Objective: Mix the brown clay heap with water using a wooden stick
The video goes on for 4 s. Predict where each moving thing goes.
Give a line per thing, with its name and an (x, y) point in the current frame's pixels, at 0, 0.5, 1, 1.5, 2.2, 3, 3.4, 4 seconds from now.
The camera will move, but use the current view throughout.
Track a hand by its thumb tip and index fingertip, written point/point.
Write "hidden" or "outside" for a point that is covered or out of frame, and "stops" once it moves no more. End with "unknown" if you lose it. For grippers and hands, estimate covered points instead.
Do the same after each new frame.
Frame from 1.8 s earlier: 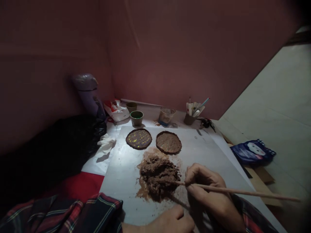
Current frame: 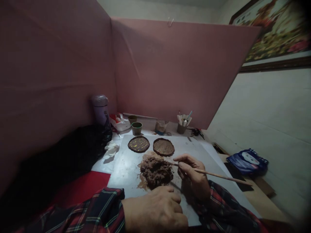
long wooden stick: (203, 172) (201, 172) (201, 178) (200, 173) (200, 169) (216, 161) hidden hidden
left hand: outside/(175, 229) outside/(175, 226) outside/(174, 226) (186, 208)/(168, 206) (137, 133)/(136, 140) (137, 130)/(135, 138) (105, 78)/(101, 96) (158, 147)/(157, 148)
right hand: (179, 162)/(175, 162) (179, 160)/(176, 160) (179, 165)/(175, 164) (181, 163)/(179, 163) (183, 166)/(177, 163) (206, 151)/(196, 154) outside (270, 171)/(259, 162)

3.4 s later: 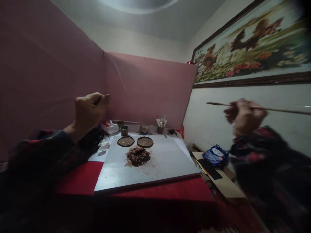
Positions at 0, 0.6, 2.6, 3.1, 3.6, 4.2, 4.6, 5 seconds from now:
long wooden stick: (255, 108) hidden (164, 168) (164, 168) (164, 168) (164, 168) (164, 168) (177, 148)
left hand: (109, 98)/(105, 105) (136, 130)/(135, 132) unknown
right hand: (227, 104)/(219, 108) (190, 138)/(187, 136) unknown

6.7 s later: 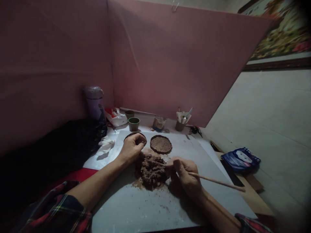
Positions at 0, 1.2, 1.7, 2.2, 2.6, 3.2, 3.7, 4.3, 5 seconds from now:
long wooden stick: (199, 176) (210, 170) (204, 179) (195, 175) (199, 170) (203, 159) (204, 159) (208, 159) (200, 158)
left hand: (144, 143)/(146, 142) (143, 144)/(146, 147) (146, 141)/(148, 144) (145, 136)/(144, 142) (145, 135)/(143, 143) (146, 136)/(144, 145) stops
right hand: (176, 159)/(168, 170) (188, 155)/(177, 169) (174, 163)/(170, 178) (168, 161)/(165, 167) (173, 158)/(167, 171) (202, 142)/(193, 163) (201, 144)/(191, 164) (208, 143)/(196, 162) (188, 147)/(182, 164)

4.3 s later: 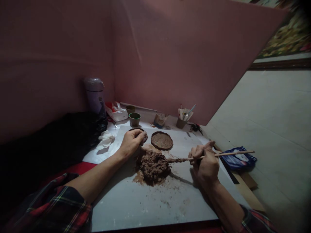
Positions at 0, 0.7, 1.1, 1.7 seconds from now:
long wooden stick: (209, 156) (200, 155) (194, 153) (189, 160)
right hand: (211, 141)/(198, 159) (191, 143)/(184, 161) (184, 143)/(177, 159) (168, 152)/(174, 160)

